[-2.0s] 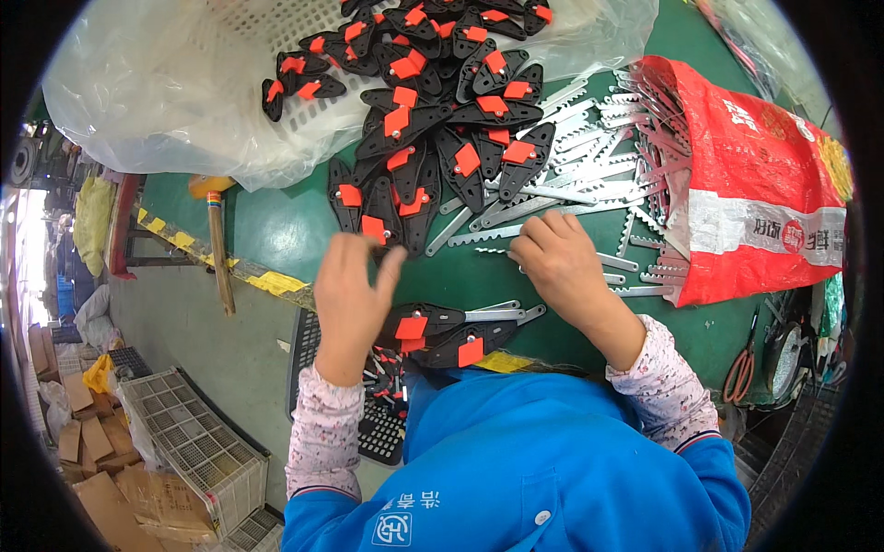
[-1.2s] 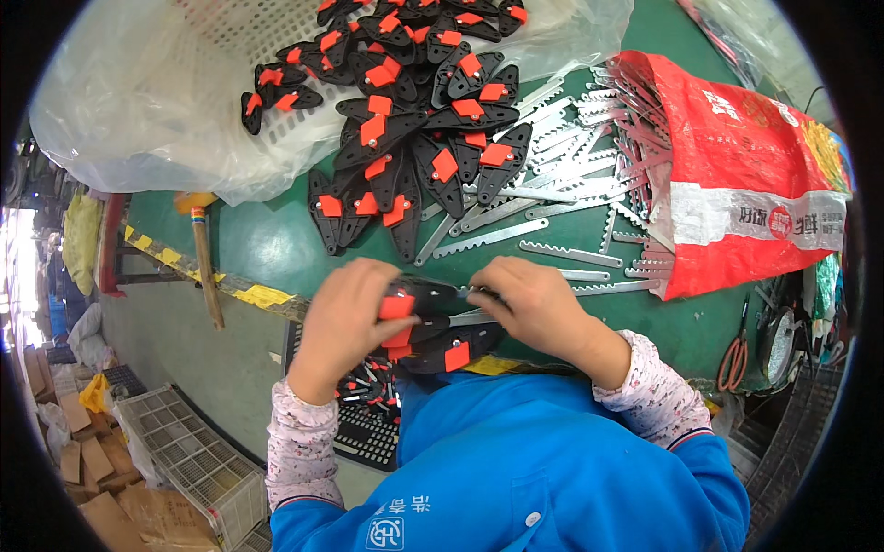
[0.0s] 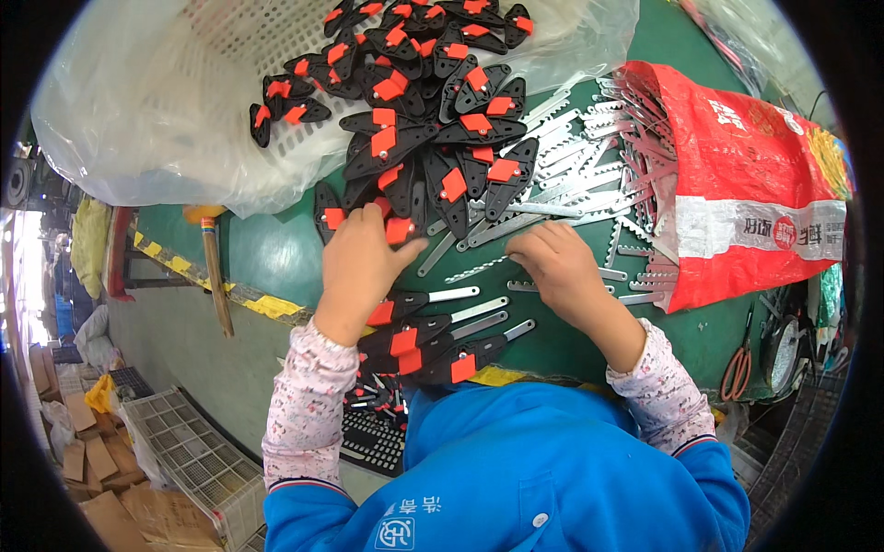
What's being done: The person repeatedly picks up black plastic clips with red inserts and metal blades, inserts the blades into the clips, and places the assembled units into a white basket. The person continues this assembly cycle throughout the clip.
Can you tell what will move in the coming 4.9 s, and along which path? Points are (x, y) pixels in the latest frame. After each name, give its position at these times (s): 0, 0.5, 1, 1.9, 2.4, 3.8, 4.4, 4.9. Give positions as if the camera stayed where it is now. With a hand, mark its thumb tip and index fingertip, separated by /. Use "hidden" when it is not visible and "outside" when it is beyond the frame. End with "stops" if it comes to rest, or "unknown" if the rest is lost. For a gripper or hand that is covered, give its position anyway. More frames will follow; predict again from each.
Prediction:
black clip with red insert: (401, 228) (392, 284) (433, 323) hidden hidden hidden hidden hidden
black clip with red insert: (329, 217) (329, 217) (329, 217) (315, 220) (355, 288) (431, 336) (444, 356) (444, 356)
black clip with red insert: (449, 189) (449, 189) (449, 189) (449, 189) (449, 189) (447, 186) (436, 327) (368, 313)
notched metal blade: (490, 265) (487, 265) (496, 320) hidden hidden hidden hidden hidden
notched metal blade: (609, 273) (609, 273) (609, 273) (475, 260) (456, 265) (491, 316) (500, 328) (508, 339)
notched metal blade: hidden hidden hidden (455, 251) (455, 251) (455, 251) (455, 251) (448, 273)
left hand: (410, 243)/(379, 227) (389, 300)/(375, 278) (438, 350)/(435, 291) (324, 245)/(301, 214) (365, 300)/(343, 258) (447, 347)/(436, 312) (443, 333)/(433, 292) (385, 324)/(366, 279)
right hand: (516, 256)/(513, 249) (499, 281)/(502, 264) (480, 330)/(473, 292) (506, 262)/(504, 245) (482, 274)/(479, 258) (457, 233)/(456, 204) (464, 313)/(463, 306) (459, 271)/(454, 261)

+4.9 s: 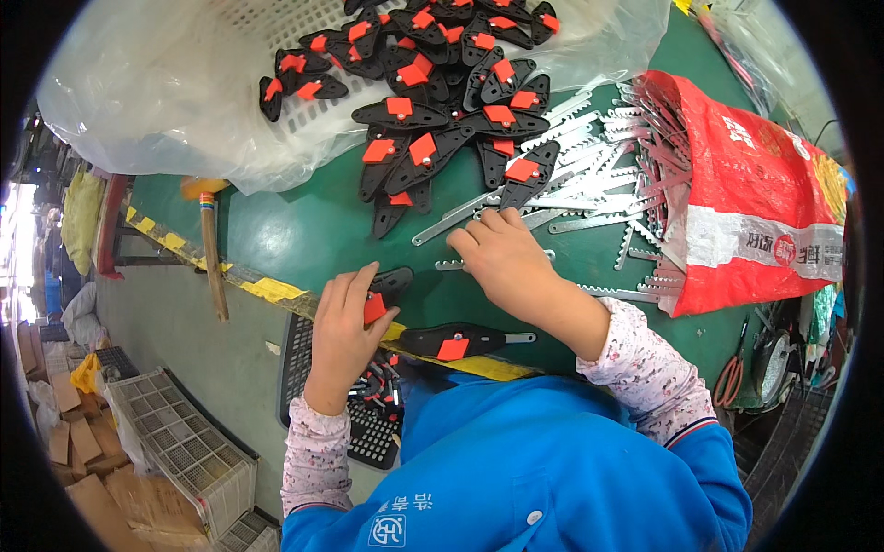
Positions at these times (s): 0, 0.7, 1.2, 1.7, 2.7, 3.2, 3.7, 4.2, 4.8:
black clip with red insert: (377, 301) (409, 293) (438, 308) (435, 321) (429, 348) (429, 348) (429, 348) (429, 348) hidden
black clip with red insert: (526, 175) (526, 175) (528, 170) (445, 261) (438, 286) (462, 304) (453, 330) stops
black clip with red insert: (425, 155) (425, 155) (425, 155) (425, 155) (425, 155) (425, 155) (427, 150) (468, 226) (464, 262)
notched metal blade: (463, 264) (482, 265) (510, 289) (512, 299) (517, 317) stops
notched metal blade: hidden hidden hidden hidden (494, 272) (506, 298) (504, 307) stops
notched metal blade: hidden hidden hidden hidden (522, 233) (522, 233) (477, 228) (561, 240) (578, 238)
left hand: (390, 313)/(374, 265) (417, 311)/(406, 262) (450, 316)/(446, 276) (443, 267)/(448, 243) (429, 309)/(438, 248) (461, 327)/(465, 276) (424, 175)/(407, 143) (442, 230)/(483, 190) (465, 284)/(477, 232)
right hand: (470, 262)/(466, 252) (494, 272)/(497, 251) (517, 231)/(500, 197) (467, 347)/(451, 323) (500, 288)/(497, 264) (500, 292)/(506, 269) (497, 235)/(498, 228) (567, 233)/(564, 227) (599, 228)/(585, 224)

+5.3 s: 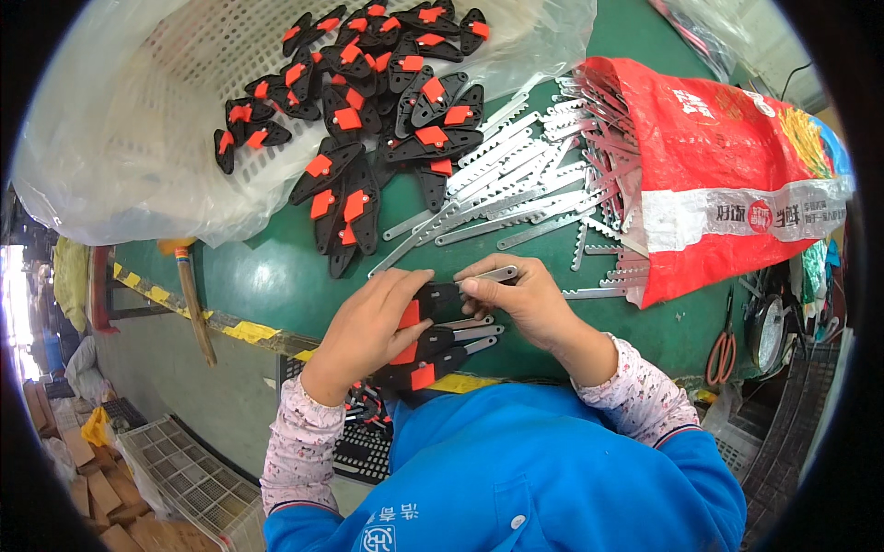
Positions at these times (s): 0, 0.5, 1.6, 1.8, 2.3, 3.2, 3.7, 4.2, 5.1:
black clip with red insert: (414, 308) (389, 326) (389, 326) (389, 326) (389, 326) hidden hidden hidden hidden
black clip with red insert: (323, 170) (323, 170) (323, 170) (323, 170) (323, 170) (323, 170) (333, 236) (368, 334) (383, 332)
black clip with red insert: (325, 208) (314, 209) (359, 282) (368, 292) (376, 305) (349, 345) hidden hidden hidden
notched metal blade: (488, 277) (460, 310) (460, 310) (460, 310) (460, 310) hidden hidden hidden hidden
notched metal blade: (539, 230) (474, 232) (453, 254) (454, 267) (473, 272) (475, 337) hidden hidden hidden
notched metal blade: hidden hidden (487, 228) (487, 228) (487, 228) (487, 228) (487, 228) (467, 234) (457, 260)
left hand: (426, 325)/(430, 275) (349, 238)/(330, 238) (376, 299)/(367, 244) (381, 315)/(381, 260) (390, 321)/(386, 269) (436, 370)/(424, 331) (361, 349)/(328, 310) (389, 341)/(375, 289) (414, 339)/(384, 295)
right hand: (466, 280)/(458, 281) (495, 221)/(488, 209) (474, 264)/(478, 250) (476, 277)/(481, 264) (493, 279)/(496, 266) (460, 296)/(463, 272) (380, 232)/(364, 216) (479, 243)/(475, 225) (463, 249)/(464, 235)

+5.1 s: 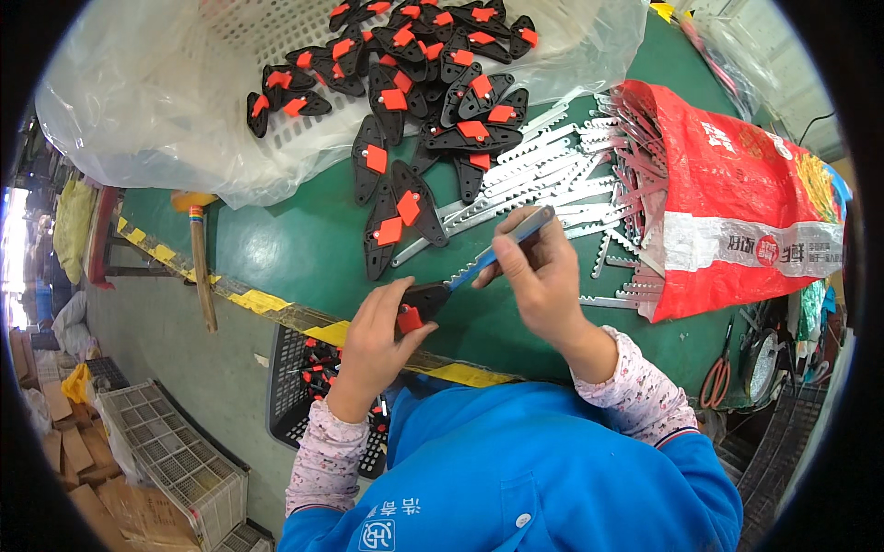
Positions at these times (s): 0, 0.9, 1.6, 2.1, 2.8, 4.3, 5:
black clip with red insert: (413, 312) (419, 347) stops
black clip with red insert: (416, 207) (377, 295) (372, 325) (393, 322) (409, 323) (400, 329) (400, 329)
black clip with red insert: (384, 232) (384, 232) (384, 232) (384, 232) (384, 232) (397, 276) (409, 288)
notched metal blade: (500, 248) hidden (484, 325) stops
notched metal blade: hidden hidden (448, 242) (452, 252) (464, 286) (467, 295) (467, 295)
notched metal blade: hidden hidden hidden hidden (469, 228) (500, 229) (482, 250)
left hand: (431, 327)/(408, 279) (400, 308)/(384, 265) (389, 329)/(375, 288) (407, 338)/(398, 285) (422, 325)/(419, 289) (395, 270)/(403, 249) (427, 313)/(420, 255)
right hand: (501, 240)/(502, 228) (409, 290)/(400, 265) (455, 223)/(449, 217) (435, 266)/(434, 261) (488, 230)/(487, 221) (523, 218)/(503, 214) (485, 226)/(460, 239)

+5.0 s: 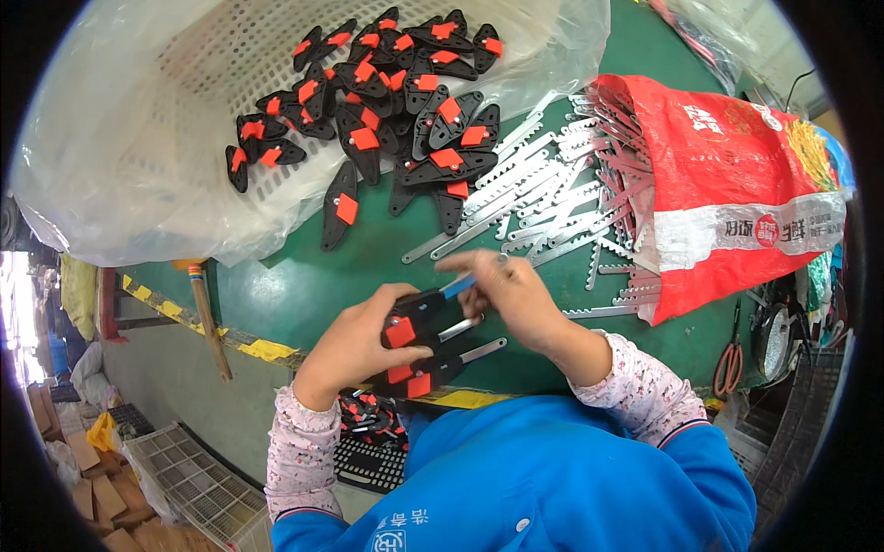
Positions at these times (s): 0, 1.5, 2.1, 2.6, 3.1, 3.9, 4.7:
black clip with red insert: (447, 166) (379, 304) (392, 304) (395, 342) stops
black clip with red insert: (452, 197) (452, 197) (452, 197) (404, 245) (385, 264) (383, 275) (408, 274)
notched metal blade: (470, 280) (447, 310) stops
notched metal blade: hidden (489, 225) (474, 256) (460, 323) (462, 324) hidden hidden
notched metal blade: (439, 243) (439, 243) (439, 243) (437, 250) (436, 254) (478, 226) (481, 241)
left hand: (424, 346)/(411, 291) (392, 324)/(375, 274) (402, 325)/(388, 277) (411, 341)/(394, 303) (377, 292)/(363, 250) (399, 300)/(380, 249) (420, 303)/(403, 249)
right hand: (469, 258)/(447, 272) (483, 246)/(486, 235) (452, 267)/(445, 265) (405, 251)/(422, 198) (452, 240)/(446, 231) (509, 193)/(485, 202) (456, 236)/(421, 245)

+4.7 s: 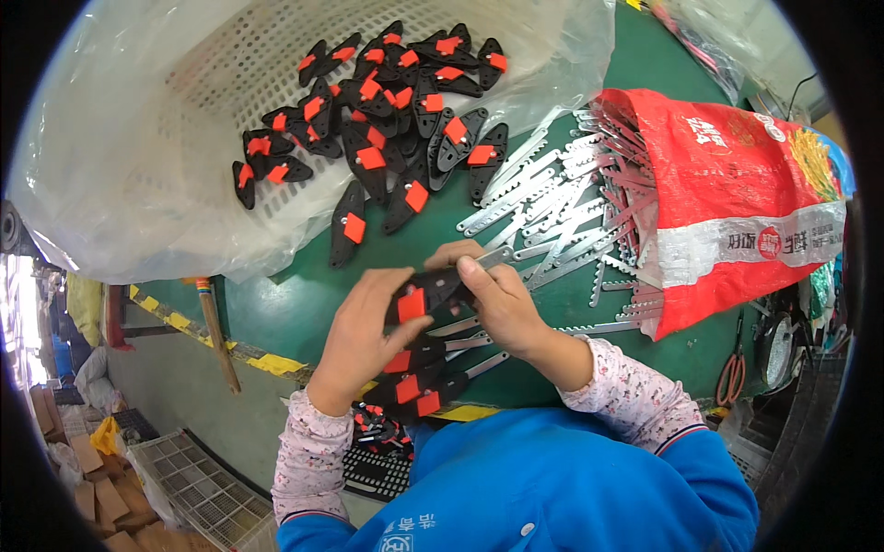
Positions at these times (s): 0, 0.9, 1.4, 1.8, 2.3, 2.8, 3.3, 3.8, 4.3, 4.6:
black clip with red insert: (431, 399) (431, 399) (431, 399) (431, 399) (431, 399) (413, 430) hidden hidden hidden hidden
black clip with red insert: (407, 386) (407, 386) (407, 386) (407, 386) (407, 386) (389, 427) hidden hidden hidden hidden
black clip with red insert: (348, 225) (348, 225) (348, 225) (348, 225) (348, 225) (348, 225) (348, 225) (369, 251) (418, 344) (435, 373)
black clip with red insert: (402, 357) (402, 357) (402, 357) (402, 357) (402, 357) (376, 407) hidden hidden hidden hidden
black clip with red insert: (416, 299) (402, 312) (393, 320) (393, 320) (393, 320) hidden hidden hidden hidden hidden
black clip with red insert: (486, 159) (421, 266) (379, 281) (374, 283) (395, 307) hidden hidden hidden hidden hidden
notched metal blade: (486, 261) (439, 315) (439, 315) (439, 315) (439, 315) hidden hidden hidden hidden hidden
notched metal blade: hidden hidden (444, 232) (426, 246) (448, 286) hidden hidden hidden hidden hidden
notched metal blade: (597, 327) (597, 327) (597, 327) (597, 327) (597, 327) (597, 327) (562, 336) (550, 345) (504, 332) (500, 364)
left hand: (427, 322)/(410, 269) (429, 297)/(424, 252) (390, 300)/(376, 252) (385, 302)/(371, 252) (402, 330)/(394, 278) (389, 361)/(382, 352) (344, 355)/(329, 341) (379, 265)/(359, 225) (419, 356)/(424, 313) (440, 384)/(443, 337)
right hand: (461, 257)/(427, 265) (445, 256)/(436, 229) (461, 231)/(464, 223) (444, 246)/(447, 237) (453, 301)/(443, 266) (434, 392)/(401, 362) (567, 343)/(564, 332) (573, 332)/(573, 320) (526, 321)/(533, 311) (506, 351)/(510, 337)

